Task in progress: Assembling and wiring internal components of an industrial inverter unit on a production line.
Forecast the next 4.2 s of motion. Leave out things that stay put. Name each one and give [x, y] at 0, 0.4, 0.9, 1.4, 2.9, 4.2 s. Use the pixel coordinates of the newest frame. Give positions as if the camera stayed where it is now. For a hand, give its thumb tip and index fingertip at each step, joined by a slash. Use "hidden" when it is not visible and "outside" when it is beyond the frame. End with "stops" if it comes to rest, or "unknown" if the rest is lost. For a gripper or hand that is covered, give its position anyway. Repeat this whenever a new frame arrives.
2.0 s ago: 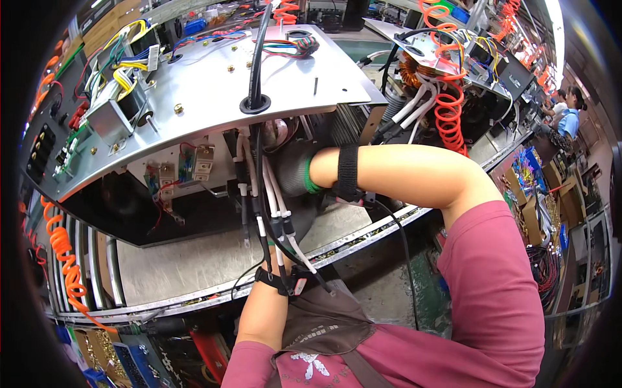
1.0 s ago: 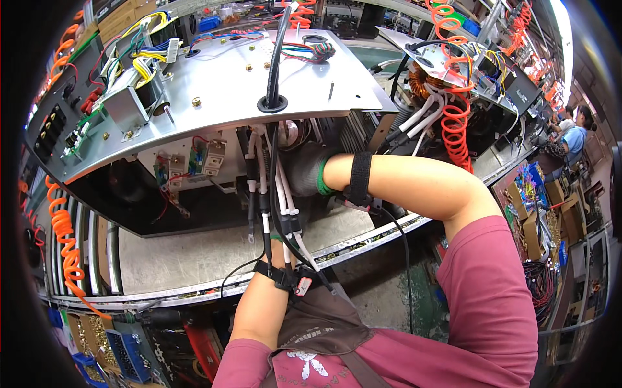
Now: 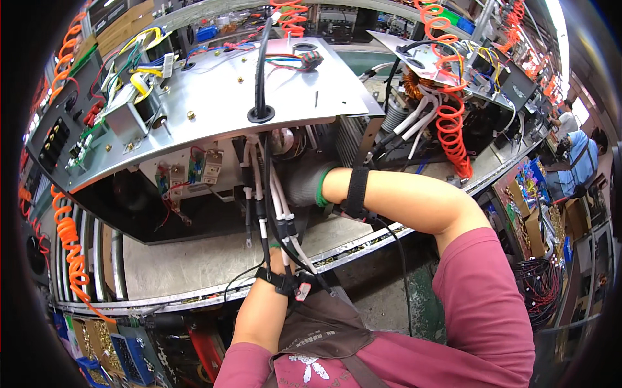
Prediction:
silver pneumatic screwdriver: hidden [444, 190] hidden hidden [452, 244] [468, 265]
black cable with ring terminal: [273, 223] [273, 223] [273, 223] [273, 223] [273, 223] [266, 235]
left hand: [306, 197]/[301, 187] [284, 214]/[291, 209] [263, 308]/[259, 293] [97, 356]/[96, 362] [207, 316]/[205, 302] [313, 272]/[305, 270]
right hand: [280, 192]/[277, 178] [284, 206]/[279, 195] [454, 179]/[447, 179] [445, 170]/[447, 170] [510, 249]/[502, 201] [516, 264]/[508, 232]

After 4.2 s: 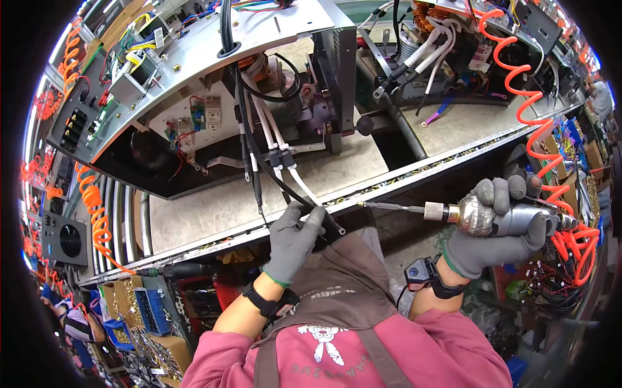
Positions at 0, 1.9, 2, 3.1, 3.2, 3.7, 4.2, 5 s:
silver pneumatic screwdriver: [494, 217] [420, 172] [420, 172] [383, 187] [385, 191] [365, 207] [356, 189] [347, 167]
bundle of white cables with black sleeves: [276, 157] [259, 160] [259, 161] [271, 163] [273, 163] [262, 159] [284, 140] [310, 130]
black cable with ring terminal: [267, 173] [234, 161] [235, 162] [263, 160] [264, 159] [272, 154] [312, 126] [347, 108]
left hand: [319, 213]/[315, 211] [306, 145]/[309, 160] [306, 146]/[309, 160] [304, 144]/[317, 156] [306, 146]/[317, 156] [309, 139]/[308, 135] [329, 132]/[335, 122] [343, 121]/[352, 116]
right hand: [547, 220]/[538, 175] [432, 159]/[432, 126] [431, 159]/[431, 126] [347, 185]/[370, 133] [345, 190]/[368, 137] [323, 214]/[340, 155] [305, 189]/[315, 142] [282, 169]/[291, 136]

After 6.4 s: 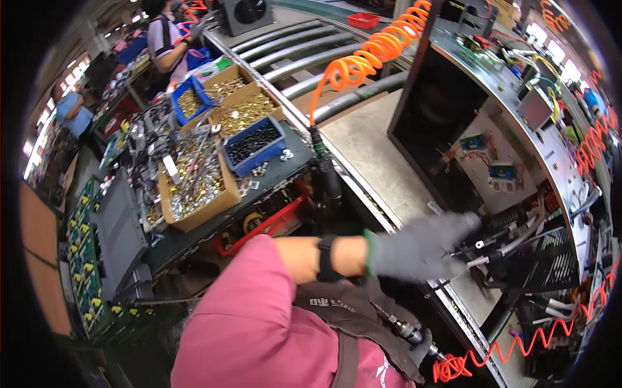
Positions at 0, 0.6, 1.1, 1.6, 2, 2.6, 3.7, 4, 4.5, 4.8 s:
bent metal busbar strip: [459, 201] [459, 201] [459, 201] [459, 201] [459, 201] [459, 201] [447, 222] [462, 201] [470, 197] [471, 197]
thin metal tool with pink-taped handle: hidden hidden hidden hidden hidden hidden [428, 212] [431, 206] [436, 203] [434, 197]
left hand: [460, 269]/[472, 218] [239, 111]/[238, 107] [250, 125]/[247, 120] [228, 110]/[227, 112] [195, 156]/[188, 149] [168, 150]/[164, 153] [412, 222]/[407, 220] [419, 214]/[412, 213] [429, 207]/[420, 205] [430, 197]/[428, 194]
right hand: [420, 330]/[413, 329] [406, 334]/[397, 337] [351, 259]/[348, 256] [336, 219]/[333, 214] [372, 236]/[367, 233] [468, 293]/[475, 288] [469, 266]/[475, 260] [476, 260]/[486, 255] [475, 263]/[488, 252] [478, 261]/[489, 251]

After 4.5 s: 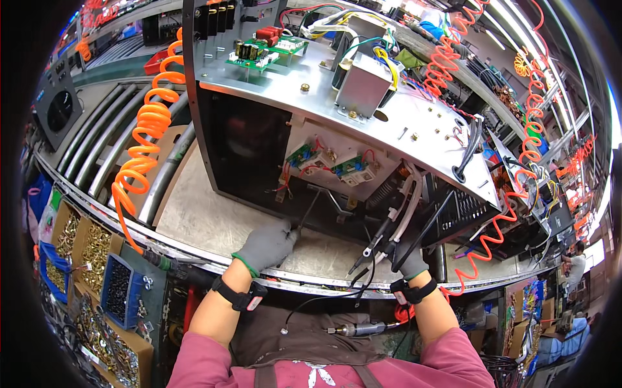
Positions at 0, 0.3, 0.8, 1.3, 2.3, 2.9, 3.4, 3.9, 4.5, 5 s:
silver pneumatic screwdriver: [363, 329] [363, 329] [363, 329] [363, 329] [356, 353] [377, 343] [365, 305] [367, 307] [369, 305] [362, 298]
thin metal tool with pink-taped handle: [302, 223] [297, 218] [287, 228] [339, 236] [325, 232] [325, 220] [324, 223] [326, 227] stops
left hand: [297, 233]/[288, 233] [292, 223]/[289, 218] [294, 220]/[291, 227] [337, 217]/[333, 237] [338, 209]/[346, 213] [344, 194]/[346, 203] [346, 195]/[346, 203] [349, 200]/[349, 209] [347, 202]/[347, 213] [328, 193]/[325, 196]
right hand: [377, 241]/[382, 224] [379, 239]/[382, 223] [379, 233]/[382, 218] [387, 238]/[395, 222] [349, 361]/[356, 349] [375, 349]/[367, 338] [367, 302]/[350, 308] [371, 303]/[354, 312] [373, 299]/[357, 314] [368, 291]/[349, 301]

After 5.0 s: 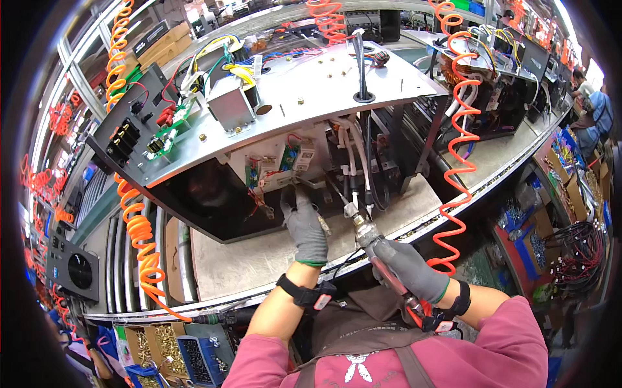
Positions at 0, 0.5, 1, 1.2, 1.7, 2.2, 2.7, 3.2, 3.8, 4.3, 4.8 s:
silver pneumatic screwdriver: [381, 256] [353, 273] [330, 268] [321, 274] [298, 277] [296, 276] [294, 272] [292, 271] [294, 275] [327, 281] [368, 280]
thin metal tool with pink-taped handle: [318, 217] [332, 214] [341, 217] [343, 216] [342, 220] [333, 216] [335, 217] [332, 219] [339, 222] [257, 243] [292, 242]
left hand: [297, 188]/[302, 190] [326, 204]/[320, 195] [334, 199]/[324, 199] [340, 207]/[324, 203] [336, 203]/[323, 211] [353, 235]/[322, 223] [355, 236]/[325, 226] [350, 228]/[322, 225] [337, 205]/[326, 208] [245, 233]/[252, 231] [292, 250]/[292, 240]
right hand: [378, 248]/[370, 266] [346, 261]/[346, 275] [328, 242]/[325, 254] [321, 246]/[316, 262] [302, 255]/[297, 269] [302, 254]/[299, 273] [297, 258]/[301, 278] [289, 261]/[294, 277] [287, 253]/[290, 267] [314, 286]/[322, 281] [358, 291]/[359, 279]

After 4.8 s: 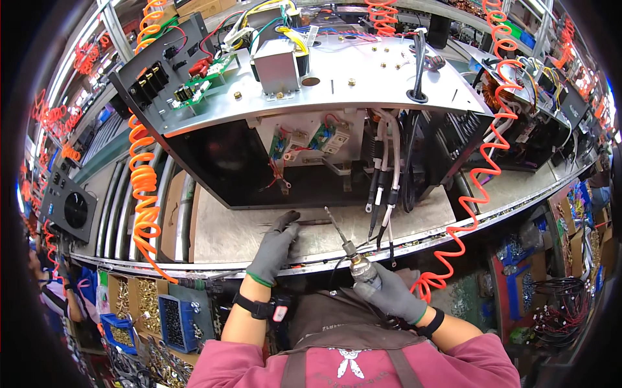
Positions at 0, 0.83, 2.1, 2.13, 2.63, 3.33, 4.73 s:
silver pneumatic screwdriver: [371, 279] [361, 281] [326, 256] [325, 256] [317, 251] [339, 264] [398, 309]
thin metal tool with pink-taped handle: [299, 223] [316, 209] hidden hidden hidden [203, 295] hidden
bundle of white cables with black sleeves: [386, 189] [386, 189] [386, 189] [386, 189] [386, 189] [386, 189] [365, 191]
black pneumatic driver: hidden hidden hidden hidden hidden [217, 303] [222, 282]
left hand: [298, 231]/[300, 220] [305, 201]/[308, 213] [312, 203]/[306, 197] [307, 209]/[299, 204] [298, 229]/[298, 218] [206, 307]/[201, 298] [245, 286]/[234, 280]
right hand: [355, 287]/[358, 275] [341, 286]/[349, 270] [321, 235]/[314, 248] [319, 236]/[313, 250] [310, 240]/[305, 247] [336, 238]/[332, 255] [336, 234]/[340, 233]

